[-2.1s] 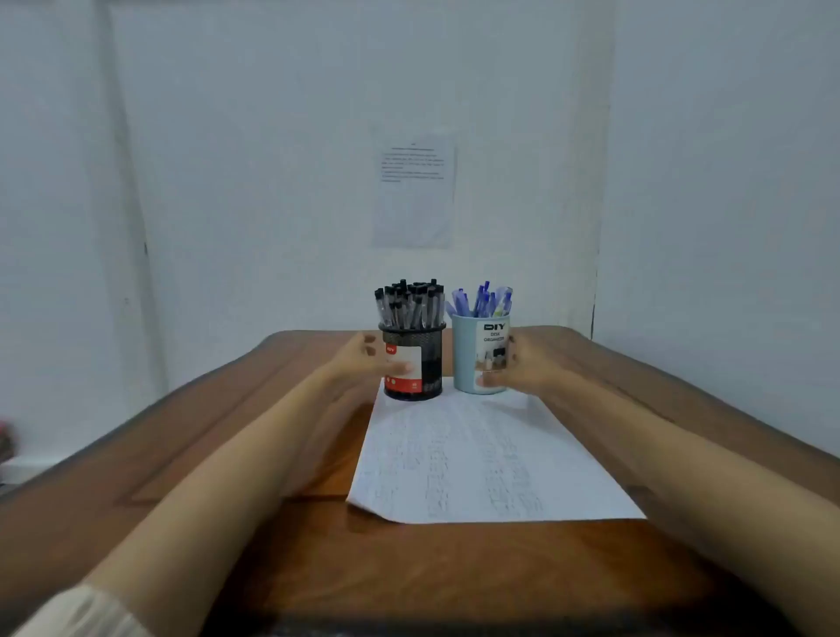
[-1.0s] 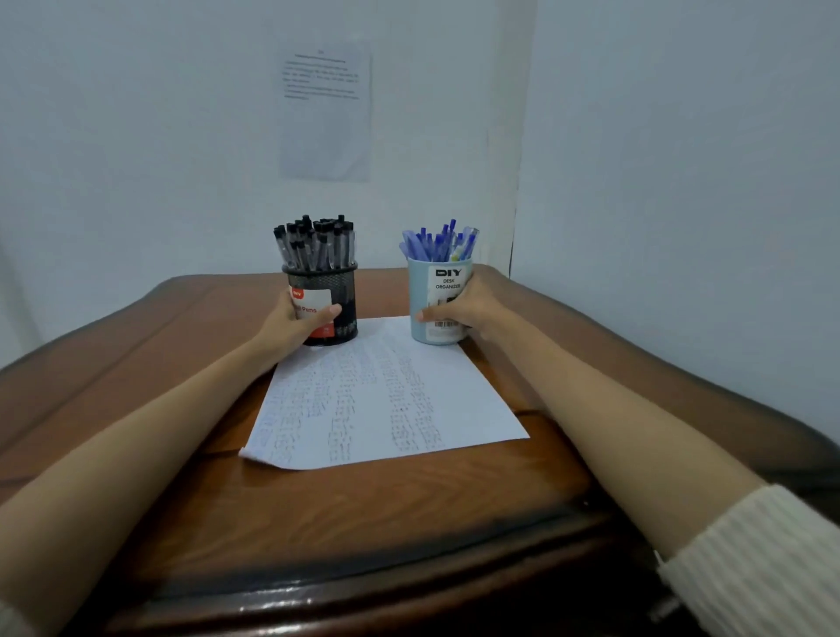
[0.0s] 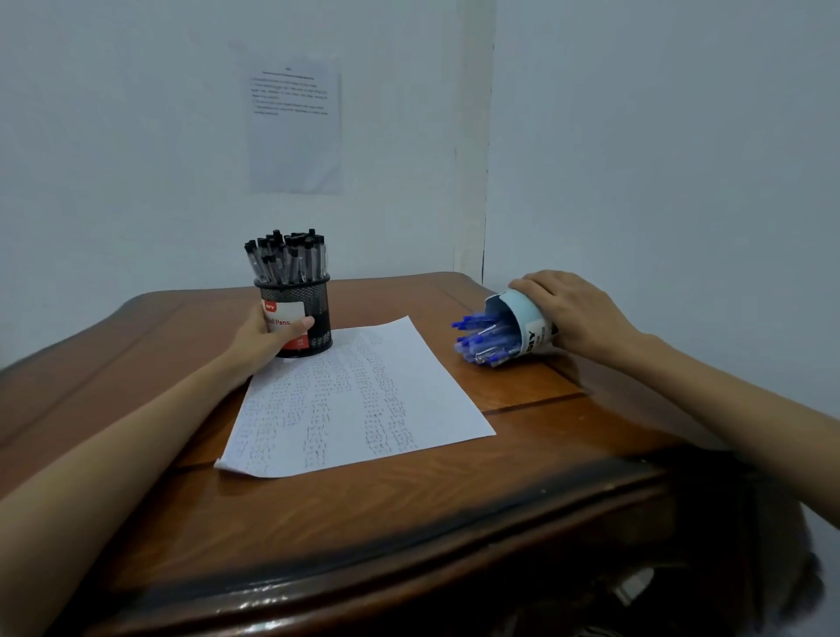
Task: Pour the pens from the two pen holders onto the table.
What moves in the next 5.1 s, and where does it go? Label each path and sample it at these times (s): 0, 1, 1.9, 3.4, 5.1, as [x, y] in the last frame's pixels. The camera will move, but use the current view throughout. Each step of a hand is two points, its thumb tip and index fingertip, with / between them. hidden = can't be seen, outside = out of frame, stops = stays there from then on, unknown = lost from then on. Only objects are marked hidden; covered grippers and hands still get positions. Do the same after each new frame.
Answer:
black mesh pen holder: [295, 318] [297, 319] [296, 318] [20, 375] outside
light blue pen holder: [524, 322] [488, 247] [389, 293] stops
bunch of black pens: [287, 259] [288, 258] [289, 258] [103, 385] [103, 403]
left hand: [309, 317]/[285, 302] [310, 317]/[285, 301] [317, 309]/[281, 288] [26, 400]/[71, 303] outside/[38, 252]
right hand: [542, 347]/[518, 293] [498, 289]/[504, 220] [349, 322]/[342, 312] [337, 356]/[332, 350] [338, 355]/[332, 349]

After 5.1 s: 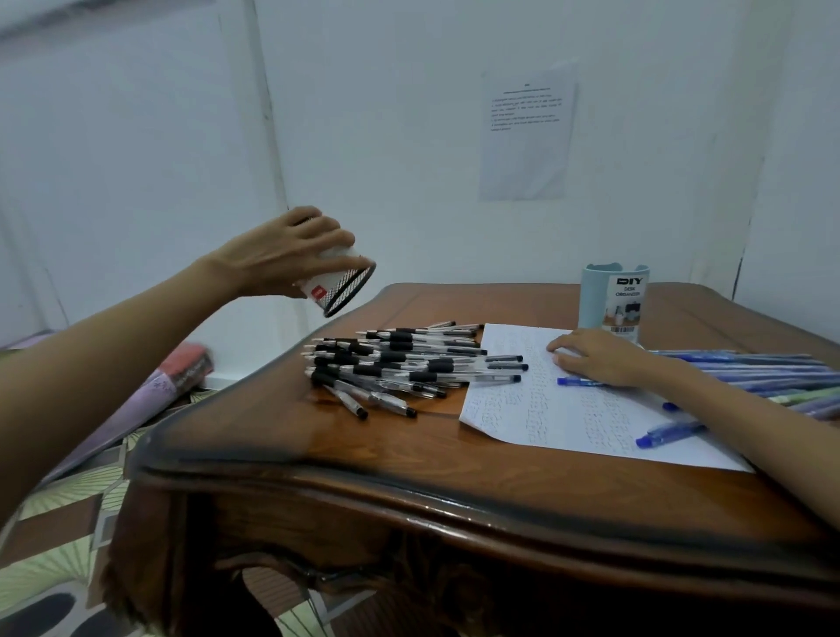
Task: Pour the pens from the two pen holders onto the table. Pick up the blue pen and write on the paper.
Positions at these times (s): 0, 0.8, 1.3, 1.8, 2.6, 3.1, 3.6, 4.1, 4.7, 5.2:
black mesh pen holder: [336, 282] [514, 275] [494, 293] [467, 292] [464, 292] [464, 292] [464, 292] [460, 293] [483, 292] [457, 295]
light blue pen holder: [613, 302] [613, 302] [612, 305] [645, 298] stops
left hand: [322, 285]/[363, 249] [531, 274]/[490, 251] [511, 293]/[471, 271] [483, 288]/[441, 270] [459, 220]/[417, 227] [523, 351]/[517, 347] [484, 349]/[494, 340] [467, 290]/[421, 271] [504, 295]/[467, 277] [479, 301]/[448, 280]
right hand: [552, 353]/[544, 347] [553, 350]/[547, 346] [579, 311]/[624, 294] [616, 299]/[666, 291] [611, 258]/[673, 230] [553, 355]/[560, 343] [613, 355]/[629, 374] [581, 356]/[580, 344] stops

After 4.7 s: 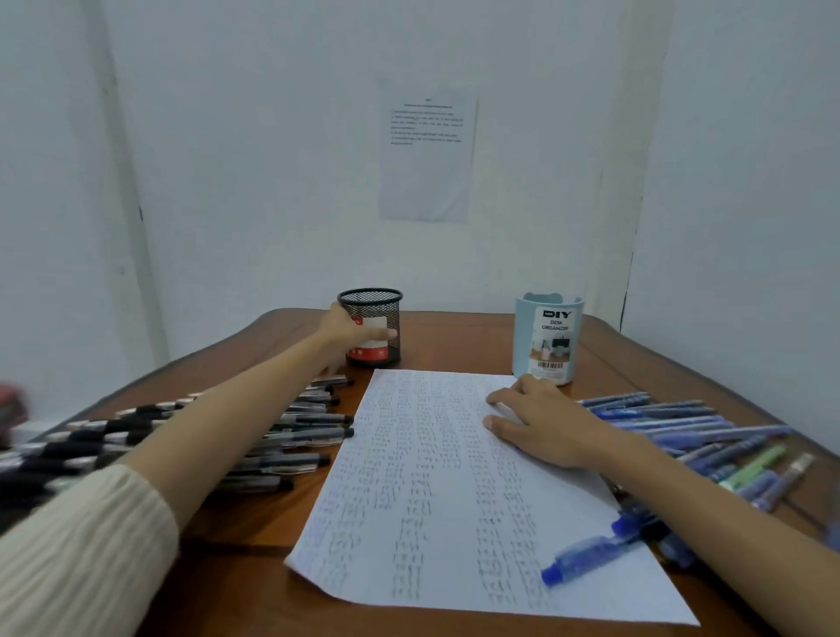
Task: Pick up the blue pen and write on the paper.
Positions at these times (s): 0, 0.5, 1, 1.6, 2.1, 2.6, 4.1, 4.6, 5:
black mesh pen holder: [371, 328] [336, 333] [326, 337] stops
handwritten sheet of paper: [457, 481] [457, 481] [457, 481] [457, 481] [457, 481] [457, 481] [460, 488] [442, 526] [478, 545]
left hand: [397, 332]/[356, 308] [365, 340]/[331, 312] [316, 374]/[305, 353] [273, 399]/[286, 383] [331, 319]/[338, 333] [211, 495]/[248, 478] [422, 458]/[433, 446] [307, 437]/[321, 408] [282, 431]/[330, 449]
right hand: [479, 413]/[479, 391] [479, 414]/[480, 393] [480, 414]/[478, 394] [481, 415]/[477, 393] [481, 416]/[478, 397] [477, 405]/[467, 396] [548, 453]/[539, 442] [428, 565]/[408, 486] [452, 527]/[448, 500]

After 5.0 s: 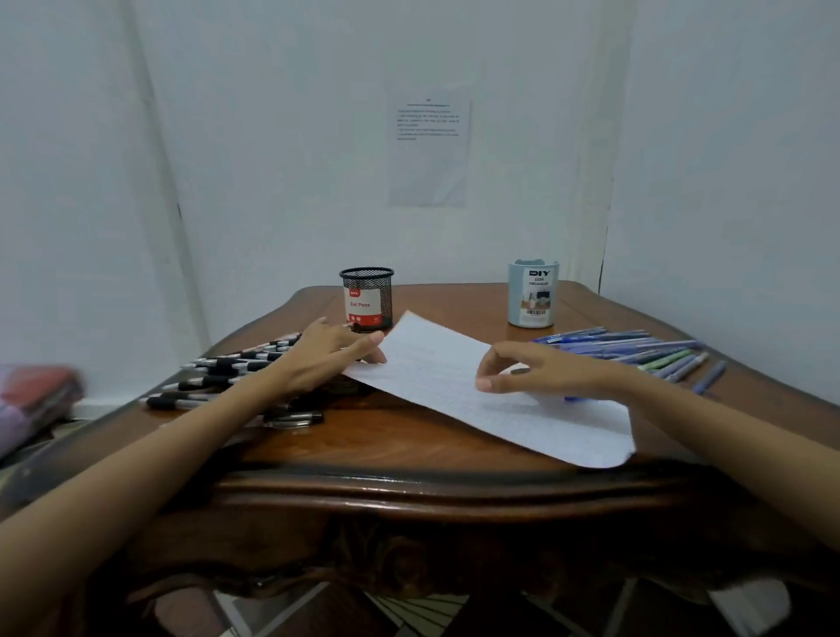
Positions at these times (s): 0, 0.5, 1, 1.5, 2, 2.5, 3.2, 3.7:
handwritten sheet of paper: [492, 394] [498, 396] [513, 388] [514, 389] [503, 398] [422, 388] stops
left hand: [380, 331]/[392, 360] [398, 340]/[411, 346] [384, 351]/[388, 333] [369, 339]/[383, 334] [408, 369]/[416, 360] [411, 361]/[425, 354] [414, 367]/[432, 358] [422, 372]/[410, 371]
right hand: [477, 383]/[472, 380] [520, 415]/[482, 393] [511, 387]/[492, 369] [489, 387]/[476, 370] [469, 373]/[465, 371] [498, 357]/[488, 360] [493, 358]/[479, 360] [416, 329]/[403, 331]

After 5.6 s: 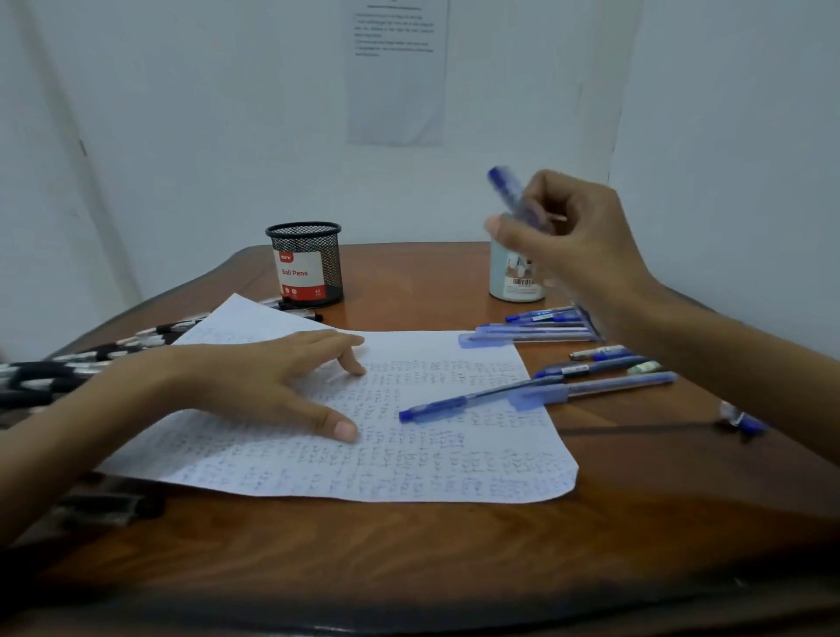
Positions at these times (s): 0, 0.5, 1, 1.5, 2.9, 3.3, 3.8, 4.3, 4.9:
blue ballpoint pen: [542, 247] [483, 306] [506, 355] [502, 344] [503, 340] [508, 336] [512, 321] [493, 360] [492, 344]
left hand: [358, 432]/[385, 373] [351, 385]/[383, 342] [374, 414]/[402, 350] unknown
right hand: [484, 214]/[528, 223] [460, 306]/[441, 316] [418, 391]/[452, 408] [417, 388]/[474, 397] [436, 385]/[481, 390] [436, 384]/[483, 388] [431, 360]/[461, 352] [445, 318]/[417, 324] [453, 299]/[424, 337]

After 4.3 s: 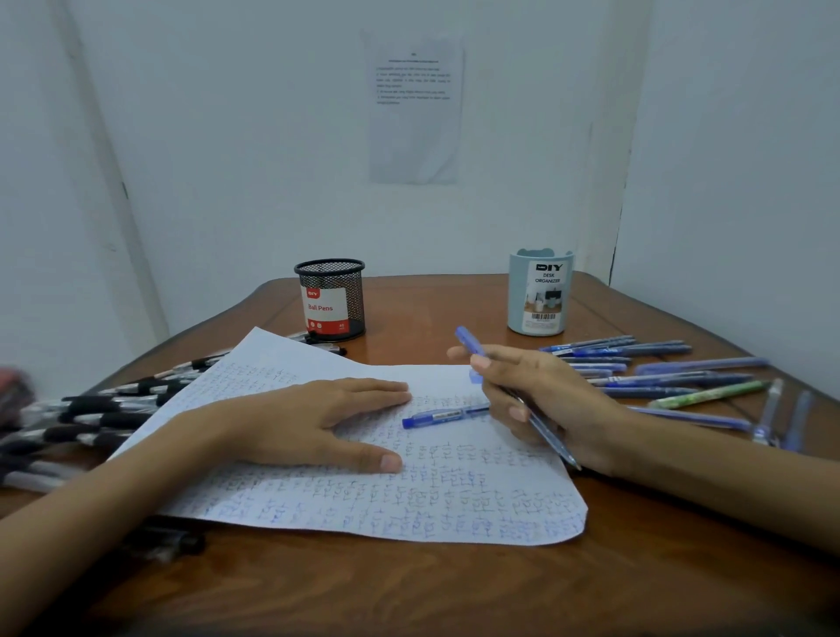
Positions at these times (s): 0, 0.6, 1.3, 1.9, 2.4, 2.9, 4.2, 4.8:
blue ballpoint pen: [518, 398] [517, 382] [456, 331] stops
blue ballpoint pen: [466, 412] [466, 412] [466, 412] [465, 394] [525, 341] [586, 317] [521, 386] [523, 382]
left hand: [400, 462]/[425, 391] [401, 458]/[422, 388] [400, 456]/[423, 388] [403, 460]/[405, 385] [400, 457]/[405, 385] [402, 461]/[410, 387] [387, 481]/[431, 405] [387, 483]/[430, 404]
right hand: [470, 356]/[442, 360] [477, 337]/[449, 374] [450, 328]/[467, 339] [450, 387]/[443, 395] [477, 323]/[516, 374] [540, 239]/[570, 279] [452, 412]/[507, 428] [460, 411]/[506, 422]

